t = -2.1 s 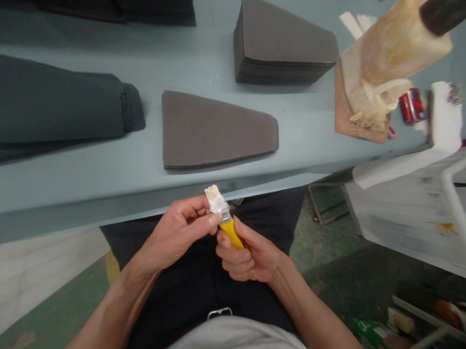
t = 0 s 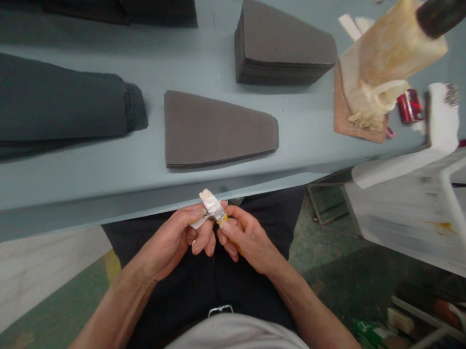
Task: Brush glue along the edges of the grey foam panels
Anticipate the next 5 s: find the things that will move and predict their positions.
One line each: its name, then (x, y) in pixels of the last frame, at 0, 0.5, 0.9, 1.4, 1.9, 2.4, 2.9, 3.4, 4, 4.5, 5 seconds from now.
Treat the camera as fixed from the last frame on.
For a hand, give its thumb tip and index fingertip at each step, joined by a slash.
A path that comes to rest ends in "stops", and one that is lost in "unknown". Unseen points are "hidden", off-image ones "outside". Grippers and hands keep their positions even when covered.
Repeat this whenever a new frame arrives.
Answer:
yellow-handled glue brush: (221, 217) (223, 214) (235, 206) (233, 208) (230, 209) (229, 209) (227, 213) stops
left hand: (211, 207)/(229, 214) (223, 220)/(230, 209) (225, 219)/(221, 219) (221, 209)/(216, 221) (222, 209)/(219, 220) (221, 210)/(216, 225) (220, 214)/(211, 231) (213, 214)/(208, 233) (218, 214)/(212, 230) (200, 199)/(212, 225) (215, 216)/(213, 229)
right hand: (218, 219)/(217, 221) (221, 218)/(216, 214) (232, 208)/(226, 206) (229, 209)/(226, 208) (226, 211)/(224, 210) (225, 212)/(222, 212) (222, 217)/(219, 215) (220, 217)/(216, 213) (220, 214)/(219, 208) (221, 214)/(218, 208) (224, 218)/(215, 217)

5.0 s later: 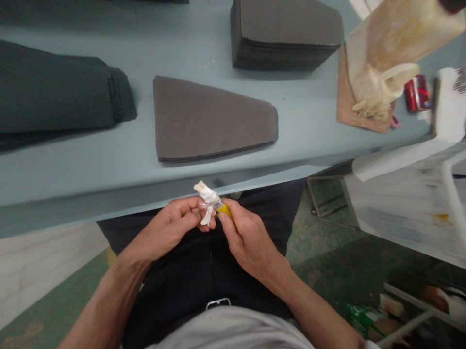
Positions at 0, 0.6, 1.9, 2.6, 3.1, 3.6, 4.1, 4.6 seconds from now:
left hand: (211, 212)/(209, 225) (214, 217)/(211, 223) (207, 217)/(210, 219) (205, 209)/(208, 215) (209, 207)/(211, 211) (212, 217)/(214, 209) (210, 211)/(211, 214) (215, 213)/(214, 210)
right hand: (221, 214)/(212, 212) (220, 214)/(211, 213) (218, 211)/(206, 203) (216, 212)/(205, 204) (214, 210)/(210, 214) (216, 210)/(215, 217) (210, 212)/(214, 221) (213, 208)/(217, 223)

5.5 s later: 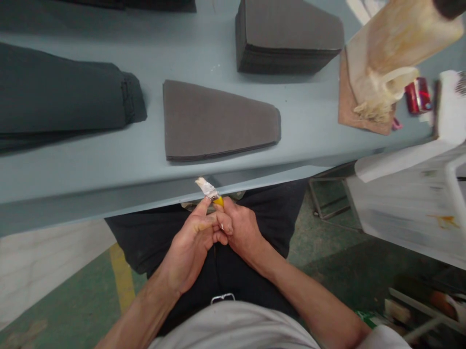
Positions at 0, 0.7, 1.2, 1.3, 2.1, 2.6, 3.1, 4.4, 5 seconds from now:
yellow-handled glue brush: (217, 199) (208, 200) (202, 202) (201, 203) (204, 210) (206, 204) (203, 201) (207, 199) (214, 203)
left hand: (221, 218)/(223, 208) (223, 209)/(217, 204) (203, 197)/(205, 196) (202, 197)/(205, 196) (193, 200)/(211, 209) (205, 195)/(217, 200) (199, 193)/(207, 198) (206, 200)/(209, 200) (218, 203)/(219, 202)
right hand: (217, 213)/(218, 213) (214, 220)/(212, 220) (212, 212)/(207, 215) (208, 212)/(205, 217) (202, 219)/(209, 254) (204, 213)/(194, 212) (203, 207)/(199, 206) (217, 208)/(207, 207) (225, 201)/(220, 220)

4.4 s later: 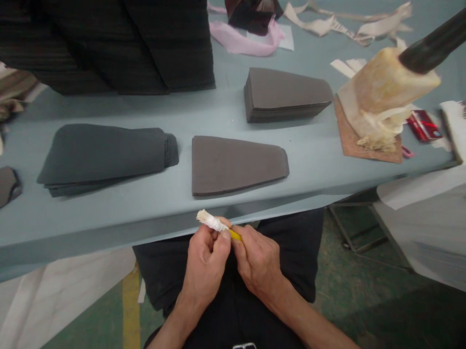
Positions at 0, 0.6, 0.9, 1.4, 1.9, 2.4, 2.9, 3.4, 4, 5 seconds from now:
yellow-handled glue brush: (227, 231) (234, 235) (235, 250) (235, 234) (236, 230) (236, 232) (230, 244) (237, 245) (245, 251) (263, 229)
left hand: (228, 232)/(230, 232) (239, 235)/(239, 234) (235, 247)/(238, 248) (238, 226)/(234, 237) (246, 246)/(232, 244) (231, 239)/(226, 241) (228, 242)/(219, 248) (236, 243)/(230, 249) (242, 247)/(236, 253) (229, 243)/(233, 249)
right hand: (237, 240)/(227, 238) (245, 233)/(240, 252) (244, 253)/(249, 289) (235, 245)/(236, 260) (239, 243)/(243, 261) (241, 242)/(239, 263) (233, 254)/(240, 282) (238, 256)/(236, 274) (240, 251)/(236, 255) (251, 236)/(254, 249)

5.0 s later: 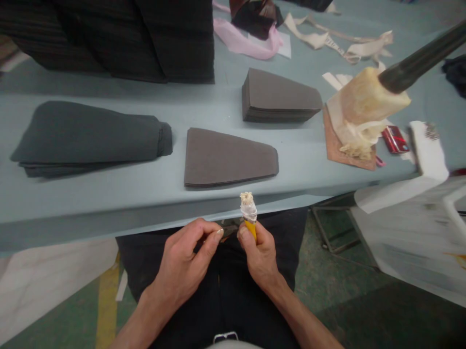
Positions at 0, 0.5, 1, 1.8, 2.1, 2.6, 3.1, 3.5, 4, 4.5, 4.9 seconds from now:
yellow-handled glue brush: (250, 222) (246, 227) (248, 223) (248, 231) (248, 237) (244, 234) (249, 219) (260, 218) (250, 244) (241, 243) (235, 246)
left hand: (217, 232)/(220, 238) (210, 230)/(202, 261) (225, 227)/(209, 243) (204, 216)/(224, 240) (214, 236)/(226, 246) (237, 247)/(232, 256) (248, 253)/(246, 226) (235, 251)/(232, 221) (248, 286)/(222, 205) (247, 301)/(224, 205) (248, 300)/(230, 211)
right hand: (239, 228)/(240, 241) (236, 231)/(237, 246) (236, 228)/(234, 243) (229, 237)/(227, 238) (239, 238)/(229, 238) (246, 237)/(234, 235) (242, 227)/(241, 230) (249, 224)/(248, 231) (230, 262)/(229, 267) (227, 274)/(229, 278) (226, 265)/(236, 276)

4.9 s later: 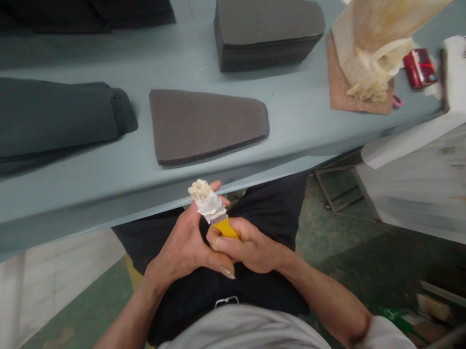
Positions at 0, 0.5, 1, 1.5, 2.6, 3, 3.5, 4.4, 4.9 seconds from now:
yellow-handled glue brush: (220, 222) (248, 204) (241, 196) (243, 196) (248, 180) (238, 184) (238, 199) (241, 206) (238, 207)
left hand: (237, 272)/(218, 187) (225, 233)/(203, 188) (213, 205)/(208, 202) (205, 202)/(209, 214) (227, 209)/(224, 218) (224, 207)/(215, 223) (199, 198)/(197, 231) (205, 178)/(211, 211) (210, 187)/(204, 214)
right hand: (208, 243)/(225, 251) (225, 223)/(237, 234) (221, 219)/(229, 221) (227, 208)/(223, 225) (220, 206)/(244, 202) (215, 211)/(238, 206) (246, 199)/(236, 221) (242, 209)/(239, 222) (239, 209)/(239, 222)

